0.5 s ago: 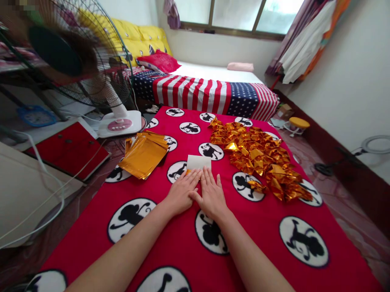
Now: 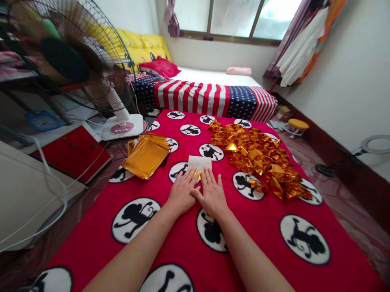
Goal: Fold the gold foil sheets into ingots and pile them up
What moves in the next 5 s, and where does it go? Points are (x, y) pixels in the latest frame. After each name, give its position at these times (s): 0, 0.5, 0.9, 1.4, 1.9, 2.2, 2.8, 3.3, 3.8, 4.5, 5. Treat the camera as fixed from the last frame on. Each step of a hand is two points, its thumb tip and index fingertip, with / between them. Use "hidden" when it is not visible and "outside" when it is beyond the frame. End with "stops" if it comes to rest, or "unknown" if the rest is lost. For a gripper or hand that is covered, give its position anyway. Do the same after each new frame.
gold foil sheet with white backing: (199, 166) (200, 166) (200, 165) (200, 166) (202, 164) (202, 164) (205, 166) (204, 163) (200, 183) (199, 179) (198, 179)
left hand: (199, 185)/(201, 171) (200, 185)/(202, 171) (198, 185)/(200, 172) (198, 183)/(196, 169) (193, 186)/(200, 173) (194, 185)/(201, 173) (193, 181)/(195, 163) (197, 167)/(198, 166) (193, 165)/(188, 156) (197, 176)/(197, 166) (198, 173)/(198, 171)

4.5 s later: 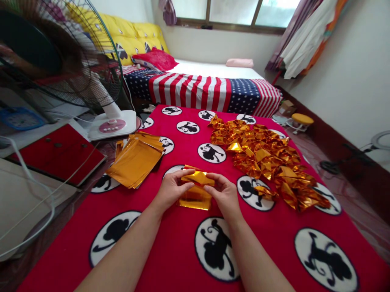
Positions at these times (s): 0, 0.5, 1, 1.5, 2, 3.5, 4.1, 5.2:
left hand: (195, 184)/(195, 171) (196, 182)/(195, 178) (196, 181)/(193, 180) (195, 181)/(192, 175) (195, 181)/(192, 175) (195, 180)/(191, 173) (194, 179)/(190, 178) (191, 179)/(188, 180)
right hand: (204, 185)/(207, 176) (207, 181)/(205, 179) (208, 181)/(211, 181) (210, 180)/(211, 180) stops

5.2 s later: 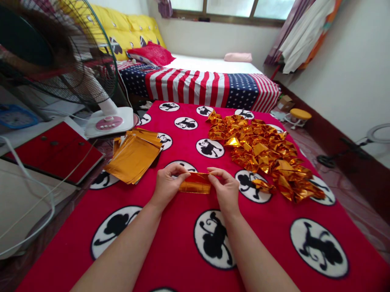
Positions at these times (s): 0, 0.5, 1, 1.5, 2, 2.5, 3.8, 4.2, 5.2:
left hand: (189, 173)/(187, 175) (193, 174)/(190, 164) (192, 173)/(189, 163) (191, 175)/(190, 175) (188, 177)/(190, 177) (186, 175)/(186, 175) (183, 175)/(185, 175) (181, 176)/(187, 179) (192, 176)/(185, 178)
right hand: (211, 174)/(210, 175) (213, 174)/(213, 176) (213, 174)/(212, 175) (209, 176)/(209, 177) (210, 179)/(207, 181) (208, 179)/(206, 179) (208, 178)/(209, 178) (206, 180)/(199, 178) (207, 180)/(200, 178)

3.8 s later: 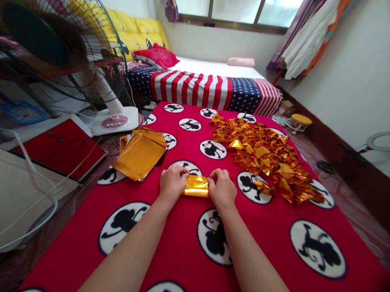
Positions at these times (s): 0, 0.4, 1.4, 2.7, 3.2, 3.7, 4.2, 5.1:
gold foil sheet with white backing: (197, 186) (196, 186) (198, 187) (197, 187) (197, 185) (196, 181) (197, 172) (200, 177)
left hand: (187, 174)/(188, 175) (185, 175)/(191, 178) (196, 175)/(189, 178) (192, 175)/(188, 176) (175, 169)/(182, 169) (179, 161)/(183, 166) (192, 170)/(191, 164) (189, 170)/(191, 165)
right hand: (211, 179)/(212, 178) (210, 180)/(202, 178) (210, 180)/(203, 178) (209, 178)/(209, 178) (212, 176)/(213, 174) (215, 175)/(213, 175) (213, 177)/(212, 171) (216, 178)/(213, 177)

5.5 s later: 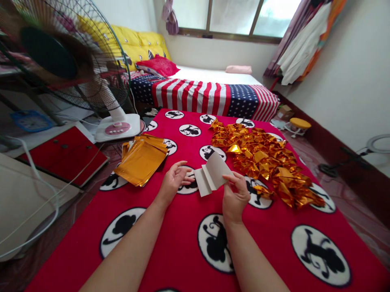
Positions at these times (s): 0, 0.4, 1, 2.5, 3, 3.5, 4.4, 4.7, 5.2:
gold foil sheet with white backing: (212, 174) (210, 165) (182, 160) (198, 186) (198, 183) stops
left hand: (187, 169)/(187, 164) (195, 175)/(195, 185) (173, 161)/(178, 158) (188, 180)/(196, 182) (184, 182)/(195, 182) (186, 195)/(197, 184) (189, 183)/(188, 184) stops
right hand: (227, 181)/(224, 177) (218, 180)/(226, 166) (190, 200)/(187, 179) (216, 189)/(207, 183) (212, 190)/(206, 187) (209, 192)/(204, 192) (212, 185)/(212, 190) stops

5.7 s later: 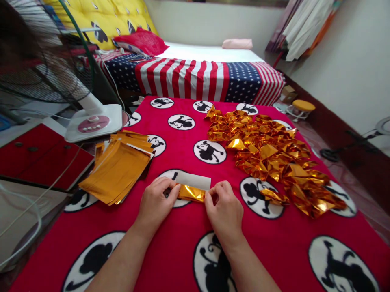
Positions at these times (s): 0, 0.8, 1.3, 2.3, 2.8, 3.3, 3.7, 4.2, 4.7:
left hand: (178, 185)/(176, 192) (177, 186)/(175, 192) (177, 186)/(174, 191) (178, 186)/(183, 186) (188, 189)/(182, 187) (186, 190)/(182, 187) (187, 192)/(181, 186) (181, 193)/(182, 185) (181, 193)/(181, 185)
right hand: (210, 193)/(210, 197) (211, 192)/(211, 197) (211, 192)/(212, 197) (209, 193)/(204, 195) (195, 188)/(205, 191) (208, 190)/(208, 189) (193, 192)/(207, 189) (211, 198)/(206, 189) (205, 198)/(206, 188)

